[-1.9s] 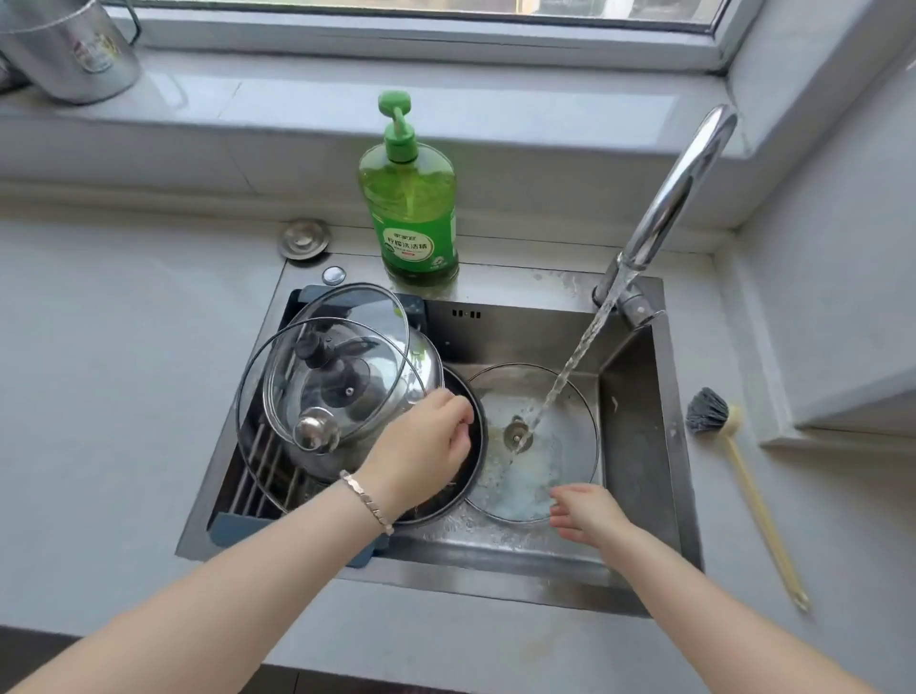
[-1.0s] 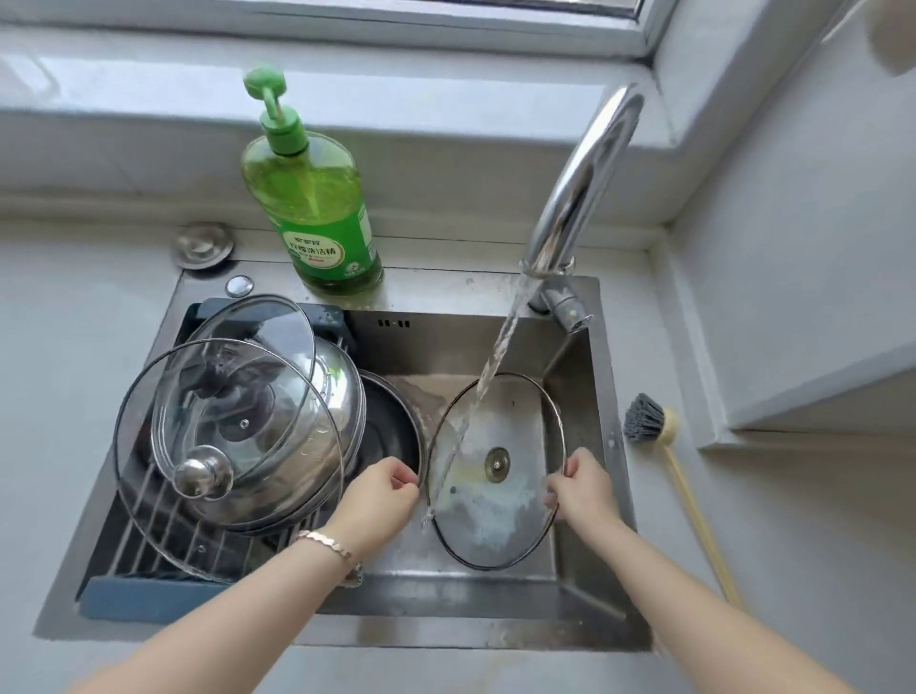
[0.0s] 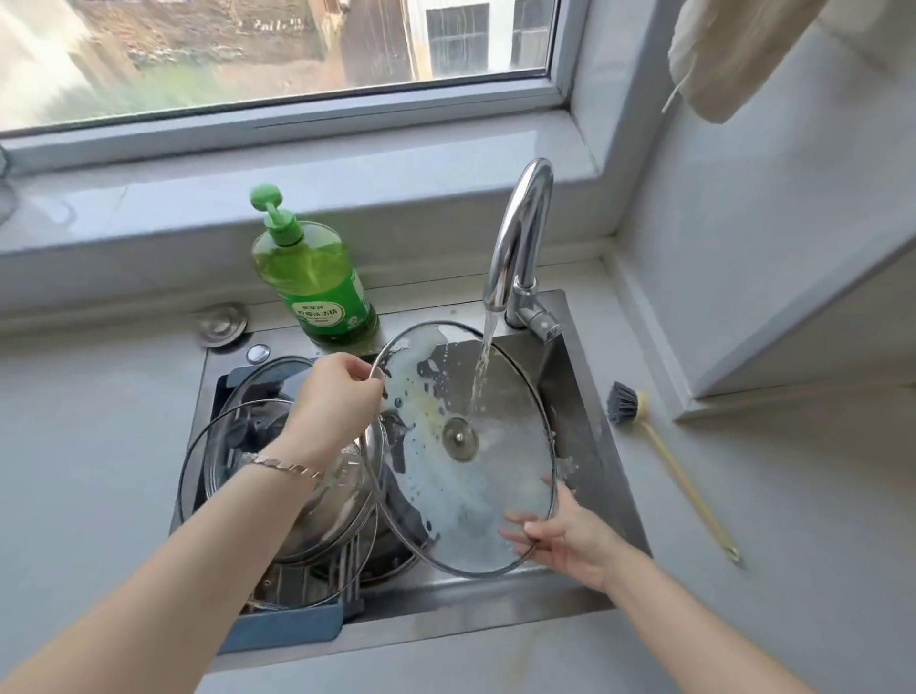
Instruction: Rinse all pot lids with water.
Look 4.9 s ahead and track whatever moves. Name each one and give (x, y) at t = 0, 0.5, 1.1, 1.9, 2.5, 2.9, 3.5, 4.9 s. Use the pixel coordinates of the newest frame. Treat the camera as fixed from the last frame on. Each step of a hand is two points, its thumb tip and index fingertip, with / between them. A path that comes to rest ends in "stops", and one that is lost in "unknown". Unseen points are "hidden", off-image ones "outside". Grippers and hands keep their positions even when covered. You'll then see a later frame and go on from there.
glass lid with steel knob: (459, 446) (514, 405) (493, 457) (504, 436) (443, 440) (462, 445) (461, 455) (440, 396)
left hand: (370, 378)/(386, 381) (417, 434)/(410, 448) (520, 422)/(496, 382) (531, 509)/(506, 462) (390, 390)/(422, 397) (392, 389)/(431, 395) (390, 392)/(431, 406) (346, 347)/(391, 358)
right hand: (526, 542)/(528, 475) (619, 427)/(605, 351) (588, 483)/(579, 410) (573, 444)/(567, 389) (453, 400)/(460, 368) (421, 402)/(432, 348) (393, 381)/(413, 328) (447, 366)/(467, 359)

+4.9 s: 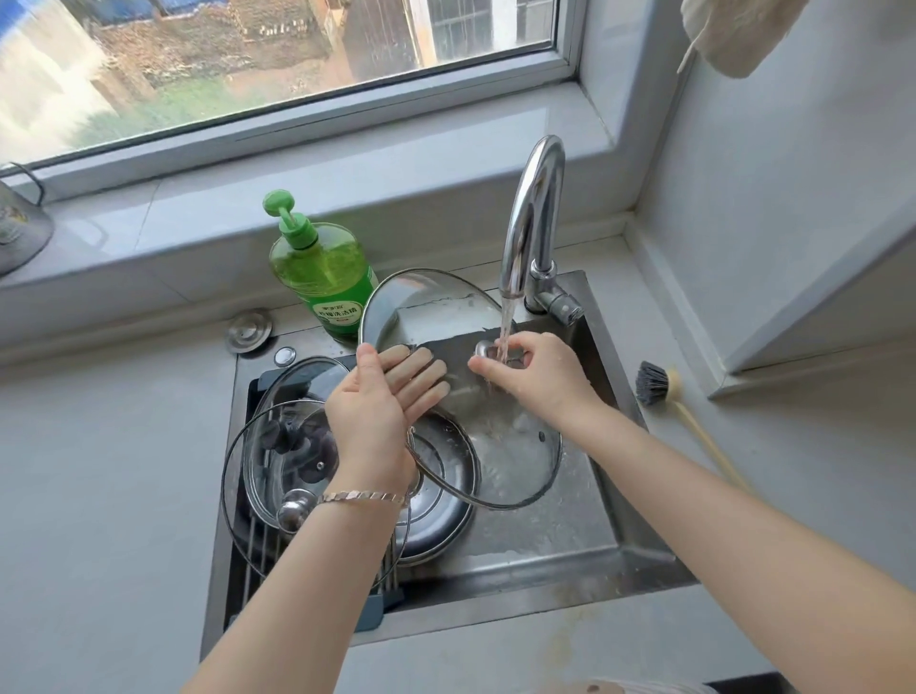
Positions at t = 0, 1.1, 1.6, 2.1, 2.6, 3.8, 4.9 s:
glass lid with steel knob: (462, 388) (554, 399) (467, 419) (464, 462) (343, 465) (288, 503) (308, 498)
large steel lid with black knob: (434, 489) (434, 489) (434, 489) (434, 489) (434, 489) hidden (439, 467)
left hand: (365, 345)/(411, 353) (440, 426)/(469, 443) (356, 368)/(369, 395) (384, 362)/(382, 380) (225, 367)/(211, 404) (298, 474)/(260, 451) (299, 479)/(263, 459)
right hand: (468, 357)/(488, 349) (643, 318)/(639, 334) (567, 398)/(554, 421) (515, 470)/(505, 513) (463, 434)/(453, 474) (345, 455)/(370, 455) (462, 498)/(467, 500)

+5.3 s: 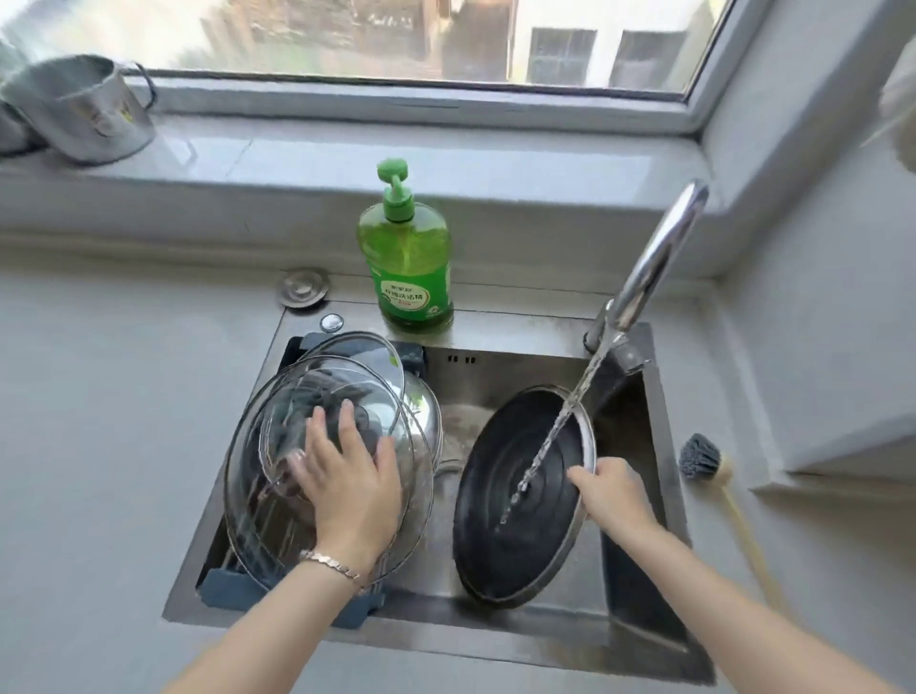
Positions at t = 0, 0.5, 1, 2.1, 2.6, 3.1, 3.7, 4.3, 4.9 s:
large steel lid with black knob: (522, 495) (619, 505) (567, 475) (542, 414) (639, 465) (600, 472) (559, 466) (543, 502) (552, 461)
left hand: (383, 430)/(348, 397) (508, 442)/(495, 477) (454, 411)/(460, 437) (424, 380)/(422, 440) (518, 490)/(505, 474) (582, 392)/(592, 419) (498, 378)/(530, 413) (505, 380)/(526, 398) (506, 350)/(534, 397)
right hand: (575, 472)/(592, 493) (731, 509)/(724, 515) (477, 474)/(494, 399) (623, 462)/(627, 466) (743, 440)/(748, 465) (636, 425)/(615, 407) (509, 444)/(523, 380) (505, 378)/(522, 347) (553, 340)/(532, 362)

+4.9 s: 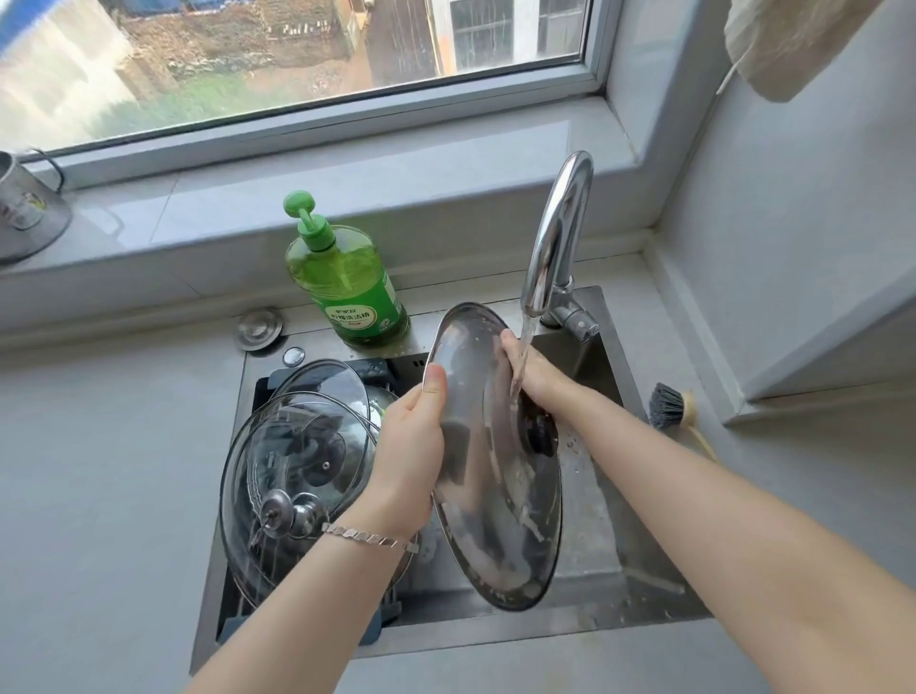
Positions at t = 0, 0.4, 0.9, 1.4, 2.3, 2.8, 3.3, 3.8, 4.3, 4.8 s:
large steel lid with black knob: (494, 455) (475, 438) (459, 419) (434, 395) (568, 438) (504, 430) (468, 468) (537, 458) (508, 447) (471, 456)
left hand: (433, 359)/(471, 396) (394, 349)/(430, 382) (365, 345)/(400, 362) (354, 358)/(365, 382) (485, 364)/(493, 369) (415, 394)/(437, 401) (394, 359)/(393, 382) (476, 361)/(480, 387) (494, 372)/(489, 395) (442, 380)/(429, 405)
right hand: (494, 331)/(484, 354) (495, 392)/(501, 388) (496, 348)/(507, 386) (499, 414)/(512, 394) (628, 485)/(631, 489) (603, 438)/(591, 452) (533, 483)/(505, 506) (613, 474)/(609, 470) (582, 336)/(585, 325) (497, 424)/(503, 416)

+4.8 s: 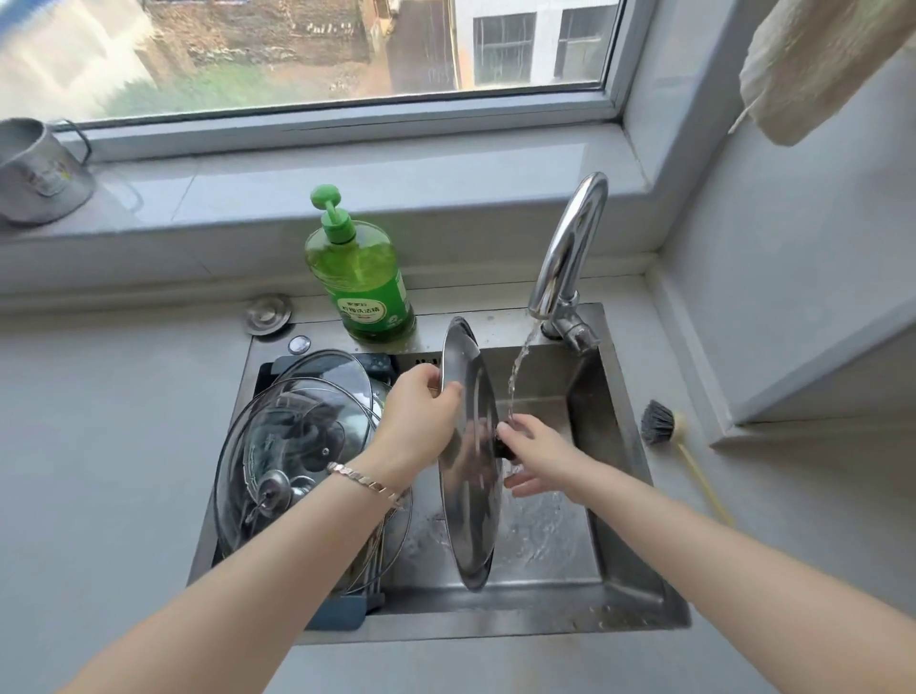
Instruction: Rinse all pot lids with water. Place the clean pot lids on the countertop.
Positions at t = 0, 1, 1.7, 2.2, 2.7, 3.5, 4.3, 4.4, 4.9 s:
glass lid with steel knob: (311, 486) (304, 503) (362, 448) (438, 438) (286, 382) outside outside outside outside
large steel lid with black knob: (469, 452) (490, 463) (529, 434) (554, 445) (482, 482) outside outside outside outside
left hand: (450, 376)/(436, 397) (247, 489)/(255, 496) (294, 402)/(312, 457) (389, 440)/(413, 451) (180, 411)/(211, 423) outside outside outside outside
right hand: (496, 424)/(501, 419) (504, 447)/(496, 473) (539, 417)/(518, 456) (573, 406)/(574, 435) (465, 423)/(502, 431) outside outside outside outside

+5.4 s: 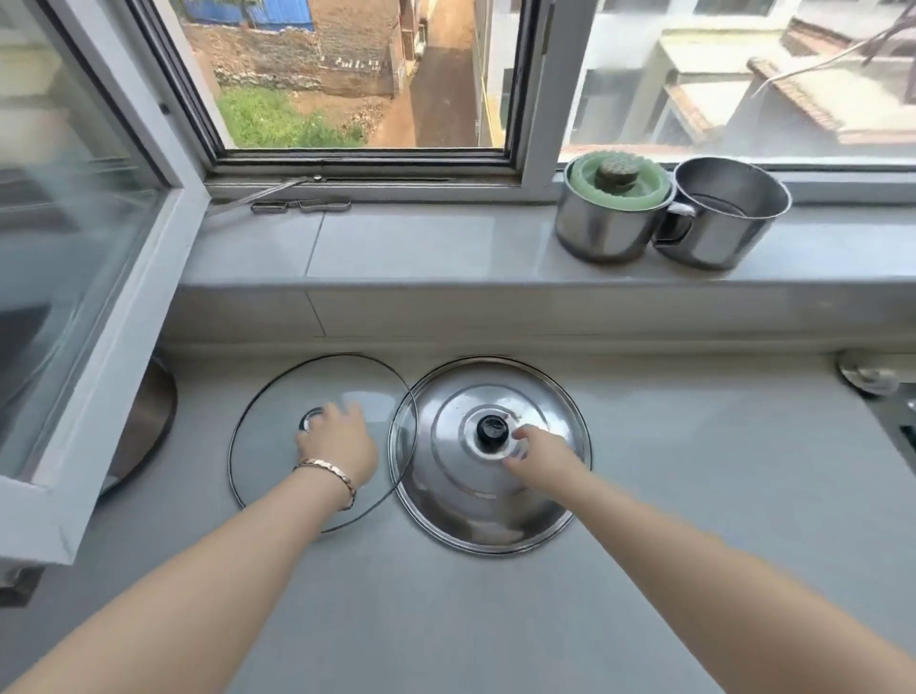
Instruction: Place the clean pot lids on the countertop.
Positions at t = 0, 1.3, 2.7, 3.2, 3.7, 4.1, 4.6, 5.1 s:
glass lid with steel knob: outside outside outside outside outside outside (604, 650) (434, 666)
glass lid with black knob: outside outside outside outside outside outside (888, 627) (734, 622)
left hand: (353, 433)/(347, 420) outside outside outside outside outside (613, 607)/(583, 614) (431, 643)/(408, 625)
right hand: (505, 457)/(508, 435) outside outside outside outside outside (832, 577)/(834, 564) (680, 572)/(707, 568)

